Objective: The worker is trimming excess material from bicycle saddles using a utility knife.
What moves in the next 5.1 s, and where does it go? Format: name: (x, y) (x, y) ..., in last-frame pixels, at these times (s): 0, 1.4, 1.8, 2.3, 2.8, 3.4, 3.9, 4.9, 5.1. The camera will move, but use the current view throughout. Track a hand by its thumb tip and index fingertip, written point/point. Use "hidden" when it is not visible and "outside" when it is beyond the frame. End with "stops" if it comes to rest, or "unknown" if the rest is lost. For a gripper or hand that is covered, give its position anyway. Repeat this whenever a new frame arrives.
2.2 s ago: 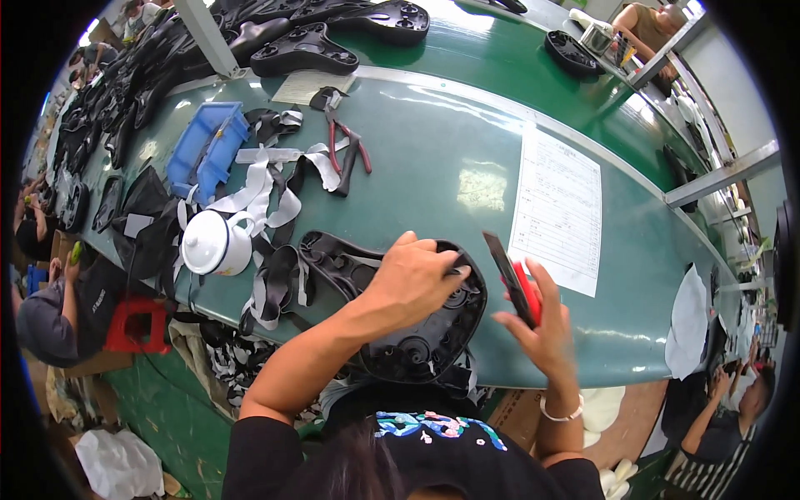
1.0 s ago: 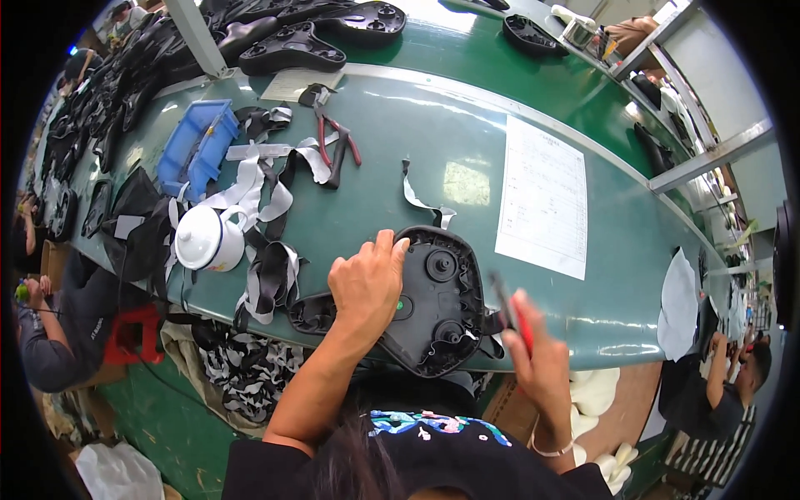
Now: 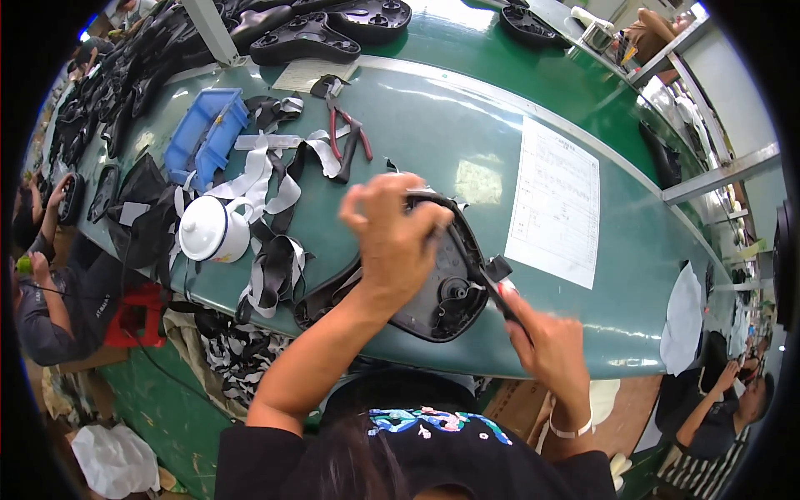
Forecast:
red utility knife: (502, 297) (512, 359) (582, 291) (519, 52) (517, 52) (518, 252) (480, 315) (514, 275) (487, 277)
black bicycle saddle: (419, 275) (433, 351) (396, 44) (411, 32) stops
black bicycle saddle: (531, 26) (531, 26) (531, 26) (531, 26) outside (421, 243) (407, 249) (410, 295) (411, 279)
short black and white trim strip: (398, 175) (398, 175) (453, 214) hidden hidden hidden hidden hidden hidden
long black and white trim strip: (431, 219) (405, 270) (418, 255) (487, 326) stops
long black and white trim strip: hidden hidden hidden hidden hidden hidden hidden (448, 238) (439, 200)
left hand: (448, 226)/(439, 226) (422, 290)/(408, 274) (444, 206)/(431, 200) (460, 195)/(447, 204) (461, 190)/(448, 201) (393, 193)/(388, 191) (380, 204)/(369, 190) (452, 251)/(442, 252) (457, 228)/(448, 238)
right hand: (510, 329)/(506, 290) (511, 378)/(519, 340) (579, 291)/(597, 270) (500, 50)/(505, 46) (504, 48)/(506, 50) (501, 280)/(514, 239) (476, 341)/(481, 300) (506, 293)/(509, 251) (491, 312)/(489, 272)

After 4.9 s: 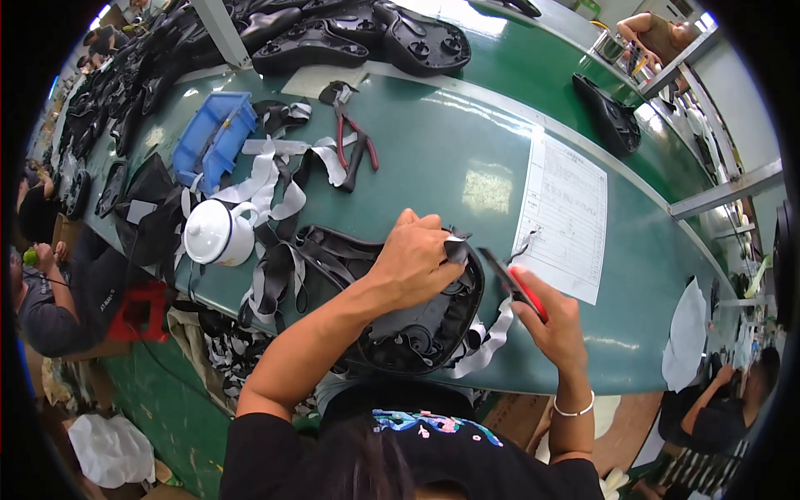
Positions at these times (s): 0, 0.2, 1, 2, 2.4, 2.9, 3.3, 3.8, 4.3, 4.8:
red utility knife: (518, 287) (491, 289) (512, 267) (514, 374) (532, 360) (592, 243) (563, 113) (515, 255) (510, 304) (478, 347)
black bicycle saddle: (400, 306) (405, 305) (428, 286) (441, 340) (438, 333) outside outside outside outside hidden
black bicycle saddle: (609, 115) (609, 115) (609, 115) (609, 115) (609, 115) (609, 115) (544, 68) (469, 160) (406, 267) (402, 284)
long black and white trim strip: (455, 247) (447, 209) (418, 224) (460, 245) (345, 213) (434, 216) (475, 314) (475, 314) hidden hidden
left hand: (457, 262)/(447, 261) (462, 239)/(453, 248) (383, 192)/(409, 206) (461, 139)/(464, 176) (431, 274)/(418, 244) (471, 265)/(496, 250) (469, 251)/(480, 239) (425, 165)/(432, 163) (417, 213)/(413, 210) (399, 230)/(390, 231)
right hand: (509, 305)/(514, 264) (494, 323)/(493, 283) (520, 291)/(506, 259) (504, 390)/(521, 356) (514, 368)/(519, 354) (586, 234)/(591, 228) (558, 105)/(561, 103) (496, 262)/(501, 242) (509, 317)/(513, 274) (472, 371)/(486, 330)

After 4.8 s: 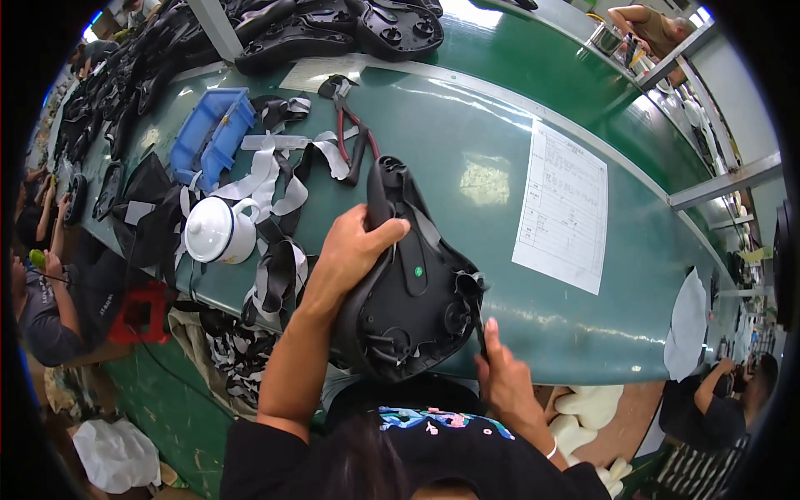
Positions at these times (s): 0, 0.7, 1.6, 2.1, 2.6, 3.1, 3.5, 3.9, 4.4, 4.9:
red utility knife: (482, 340) (536, 253) (496, 302) (495, 278) (510, 276) (518, 335) (514, 358) (586, 314) (502, 242) (499, 253)
black bicycle saddle: (410, 281) (413, 286) (410, 289) (411, 258) (428, 335) (436, 353) (446, 341) (454, 142) outside outside
long black and white trim strip: hidden (511, 247) (456, 228) (373, 176) (391, 259) (491, 302) (425, 224) (375, 190) (360, 270) (350, 313)
left hand: (403, 226)/(392, 228) (358, 258)/(332, 232) (481, 237)/(481, 252) (442, 204)/(427, 209) (350, 219)/(381, 248) (485, 304)/(482, 313) (429, 222)/(419, 205) (395, 155)/(395, 157) (336, 364)/(333, 352) (283, 270)/(229, 265)
right hand: (477, 365)/(490, 323) (542, 245)/(549, 215) (488, 328)/(501, 283) (506, 308)/(503, 265) (518, 297)/(483, 269) (523, 358)/(515, 319) (508, 377)/(524, 337) (576, 313)/(599, 287) (494, 257)/(502, 222) (257, 218)/(247, 197)

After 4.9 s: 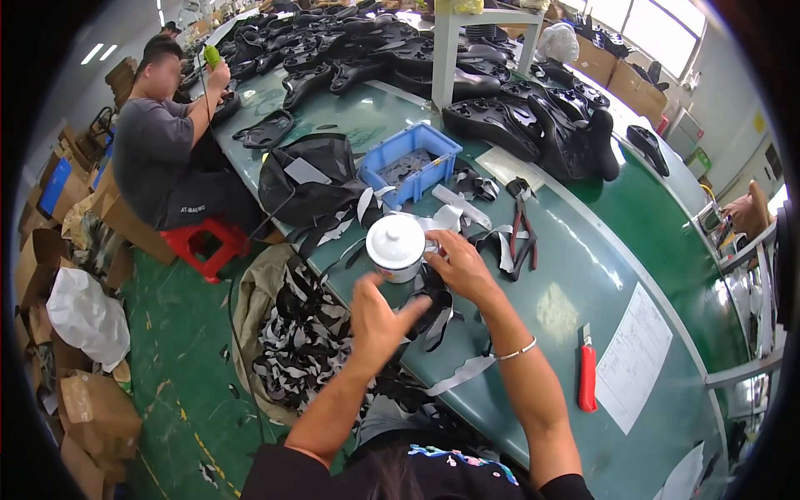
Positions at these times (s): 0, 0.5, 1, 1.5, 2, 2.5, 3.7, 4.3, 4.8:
white enamel mug: (398, 252) (446, 240) (565, 315) (539, 351) (506, 390) (564, 400) (628, 453) (598, 447) (478, 329)
white enamel mug lid: (395, 240) (448, 234) (569, 310) (542, 348) (522, 387) (464, 341) (465, 351) (463, 351) (410, 319)
bunch of black and white trim scraps: (431, 306) (437, 291) (447, 326) (335, 351) hidden hidden hidden hidden hidden
left hand: (426, 307)/(378, 274) (432, 320)/(431, 304) (493, 353)/(493, 318) (344, 389)/(339, 361) (495, 428)/(535, 355) (463, 365)/(451, 315) (470, 378)/(457, 327) (460, 376)/(447, 326) (426, 375)/(390, 284)
right hand: (430, 255)/(430, 233) (473, 265)/(474, 269) (580, 342)/(579, 347) (556, 378)/(557, 381) (526, 413)/(527, 408) (579, 434)/(594, 426) outside outside (504, 365)/(510, 362)

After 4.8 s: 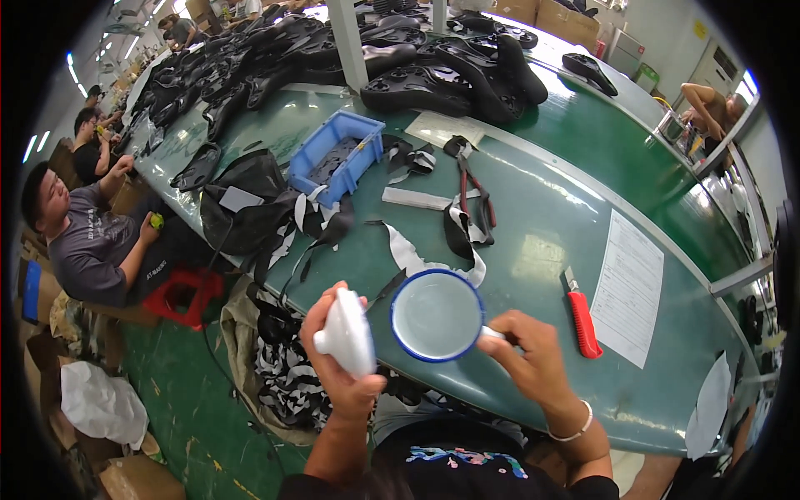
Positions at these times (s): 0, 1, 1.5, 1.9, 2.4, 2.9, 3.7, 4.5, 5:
white enamel mug: (438, 315) (355, 256) stops
white enamel mug lid: (348, 334) (338, 239) (344, 239) stops
red plastic stool: hidden hidden outside (490, 446) (495, 455) (477, 461) (481, 468) (504, 462) (518, 457)
left hand: (392, 380)/(335, 294) (335, 240)/(307, 211) (294, 212)/(257, 190) (573, 380)/(588, 359) (582, 438)/(614, 423) (575, 435)/(608, 421) (606, 434)/(634, 403) (606, 437)/(632, 396) (615, 437)/(636, 392)
right hand: (480, 344)/(487, 339) (441, 436)/(449, 415) (564, 480)/(570, 479) (490, 455)/(485, 455) (489, 463)/(485, 463) (450, 487)/(453, 484) (481, 456)/(475, 457) (554, 379)/(551, 381) (493, 420)/(490, 422)

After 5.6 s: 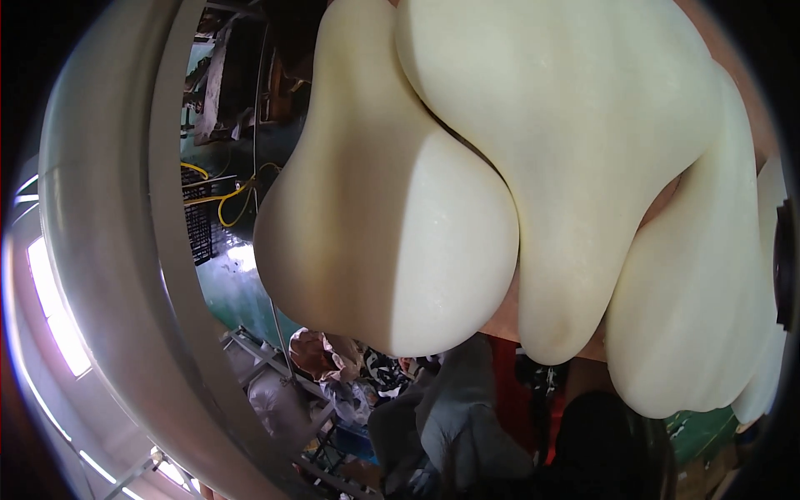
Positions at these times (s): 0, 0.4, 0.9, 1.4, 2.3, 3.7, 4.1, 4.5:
red utility knife: (249, 492) (249, 492) (249, 492) (249, 492) (248, 491) (243, 478) outside outside
black bicycle saddle: hidden hidden hidden (523, 350) (171, 442) outside outside outside
left hand: outside/(223, 465) outside/(227, 471) outside/(222, 471) (323, 482)/(235, 435) (238, 488)/(228, 485) outside outside outside
right hand: (498, 278)/(504, 267) (493, 274)/(499, 263) (488, 283)/(492, 270) (544, 335)/(555, 308) (130, 457)/(142, 423) (253, 488)/(241, 469) outside outside

